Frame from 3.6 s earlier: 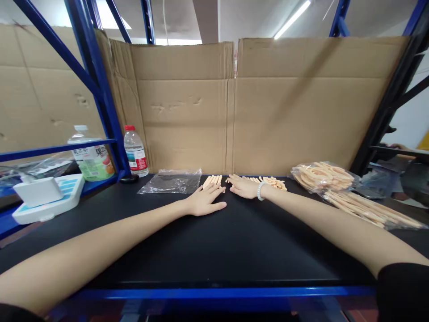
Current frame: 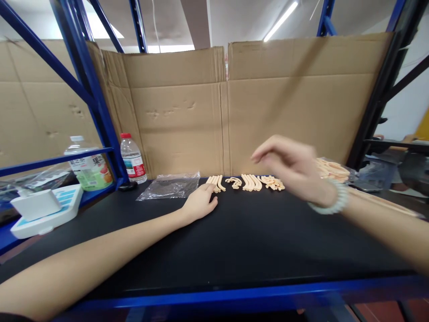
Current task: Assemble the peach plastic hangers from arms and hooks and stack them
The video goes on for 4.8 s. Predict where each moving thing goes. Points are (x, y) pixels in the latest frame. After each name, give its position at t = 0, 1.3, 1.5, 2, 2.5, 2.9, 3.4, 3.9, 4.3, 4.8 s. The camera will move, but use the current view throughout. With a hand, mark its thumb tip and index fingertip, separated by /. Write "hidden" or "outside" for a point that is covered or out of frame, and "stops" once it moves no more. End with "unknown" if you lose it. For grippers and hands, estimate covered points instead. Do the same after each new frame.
left hand: (216, 198)/(218, 188) (215, 200)/(215, 187) (213, 200)/(214, 185) (211, 196)/(217, 185) (212, 194)/(217, 188) (213, 193)/(217, 191) (210, 193)/(214, 190) (202, 198)/(215, 189) (204, 196)/(211, 197) (205, 200)/(212, 205)
right hand: (261, 168)/(249, 170) (248, 200)/(246, 203) (248, 199)/(245, 202) (245, 204)/(242, 208) (242, 205)/(242, 207) (239, 204)/(241, 207) (242, 204)/(244, 206) (244, 201)/(243, 203) (245, 181)/(242, 180) (242, 186)/(238, 183)

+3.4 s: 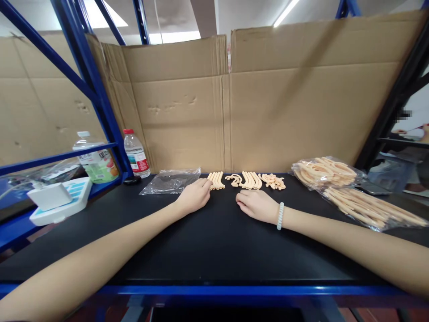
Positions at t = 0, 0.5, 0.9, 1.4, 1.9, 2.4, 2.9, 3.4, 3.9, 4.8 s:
peach plastic hanger arm: (209, 177) (209, 177) (209, 177) (205, 183) (223, 194) (219, 190) (203, 194) (207, 208) (209, 211) (208, 204)
peach plastic hanger hook: (231, 177) (231, 177) (231, 177) (231, 175) (234, 176) (241, 190) (247, 194) (238, 194) (237, 195) (240, 193)
left hand: (208, 190)/(212, 187) (201, 194)/(213, 185) (202, 192)/(209, 193) (203, 196)/(209, 201) (223, 207)/(226, 209) (220, 205)/(216, 194) (224, 208)/(214, 205) (231, 218)/(219, 216) (232, 222)/(218, 221) (233, 216)/(219, 214)
right hand: (239, 201)/(241, 204) (241, 199)/(240, 200) (244, 179)/(241, 177) (240, 183)/(237, 180) (239, 176)/(238, 177) (239, 192)/(242, 193) (236, 204)/(240, 196) (232, 212)/(233, 212) (229, 217)/(235, 216) (228, 211)/(234, 213)

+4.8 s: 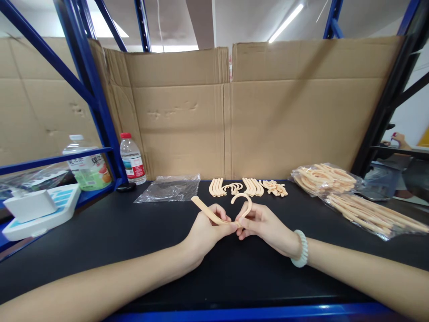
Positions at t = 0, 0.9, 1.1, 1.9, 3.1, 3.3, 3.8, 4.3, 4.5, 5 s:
peach plastic hanger arm: (210, 214) (209, 200) (210, 199) (209, 200) (213, 203) (214, 203) (216, 206) (216, 204) (216, 201) (209, 202)
peach plastic hanger hook: (247, 201) (228, 195) (230, 195) (235, 195) (232, 202) (233, 204) (234, 208) (235, 204) (236, 200) (237, 197)
peach plastic hanger arm: (247, 186) (247, 186) (245, 182) (248, 179) (250, 197) (251, 198) (248, 202) (244, 203) (246, 199) (260, 207)
left hand: (240, 227)/(225, 224) (238, 216)/(234, 213) (238, 216)/(234, 214) (237, 218)/(235, 214) (239, 224)/(235, 218) (241, 228)/(237, 222) (241, 232)/(237, 225) (239, 227)/(234, 224) (239, 223)/(234, 221) (224, 207)/(220, 206)
right hand: (235, 221)/(241, 223) (247, 190)/(248, 195) (246, 193)/(243, 194) (251, 176)/(246, 178) (242, 217)/(239, 212) (242, 219)/(240, 214) (240, 226)/(240, 220) (237, 227)/(240, 223) (236, 224)/(240, 218) (258, 211)/(259, 206)

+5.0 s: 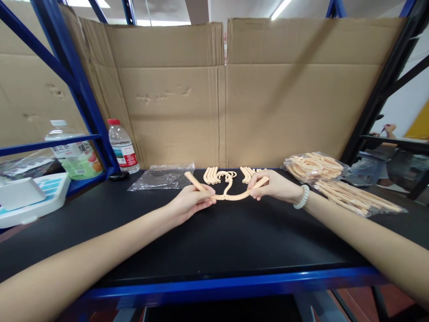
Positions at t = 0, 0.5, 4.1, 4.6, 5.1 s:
peach plastic hanger arm: (202, 188) (210, 198) stops
peach plastic hanger hook: (229, 182) (242, 179) (234, 186) stops
peach plastic hanger arm: (251, 191) (257, 196) (252, 199) stops
left hand: (217, 192)/(213, 192) (207, 200)/(205, 200) (205, 196)/(208, 191) (204, 197)/(209, 191) (203, 190)/(207, 187)
right hand: (249, 195)/(251, 191) (258, 200)/(258, 198) unknown

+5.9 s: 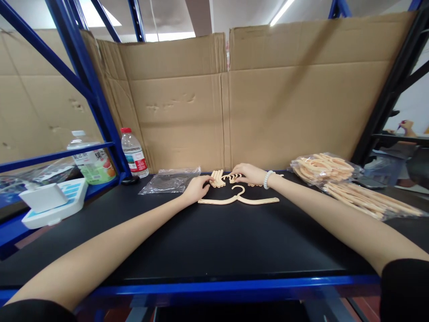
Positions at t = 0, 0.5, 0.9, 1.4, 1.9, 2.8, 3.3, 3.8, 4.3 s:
peach plastic hanger arm: (212, 177) (211, 178) (209, 180) (201, 171) (196, 172) (213, 179) (213, 195) (216, 198) (217, 200)
peach plastic hanger hook: (227, 176) (229, 178) (227, 179) (229, 175) (226, 175) (240, 184) (246, 180) (254, 187) (249, 184)
left hand: (208, 186)/(215, 182) (211, 186)/(215, 187) (211, 187)/(214, 189) (208, 179)/(211, 181) (205, 179)/(206, 179) (225, 191)/(221, 182) (234, 204)/(226, 202) (237, 207)/(229, 206) (238, 209)/(231, 208)
right hand: (235, 181)/(229, 177) (233, 184)/(227, 184) (231, 184)/(227, 186) (235, 175)/(230, 175) (231, 176)/(226, 178) (255, 177)/(251, 179) (251, 194)/(256, 184) (247, 201)/(248, 195) (246, 200)/(243, 203)

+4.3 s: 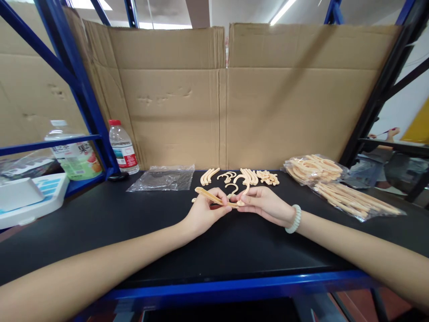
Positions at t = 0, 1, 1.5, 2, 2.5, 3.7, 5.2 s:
peach plastic hanger arm: (212, 198) (213, 200) (213, 201) (212, 198) (213, 191) (212, 187) (211, 194)
peach plastic hanger hook: (245, 182) (241, 184) (240, 185) (242, 186) (244, 183) (235, 183) (226, 192)
left hand: (233, 207)/(225, 206) (234, 209)/(222, 209) (235, 211)/(222, 210) (237, 211)/(224, 209) (234, 203)/(225, 199) (237, 204)/(229, 198) (238, 211)/(232, 205)
right hand: (241, 198)/(238, 201) (237, 202)/(238, 205) (235, 203)/(240, 206) (235, 202)/(241, 206) (235, 198)/(240, 201) (247, 174)/(242, 176) (238, 201)/(234, 199)

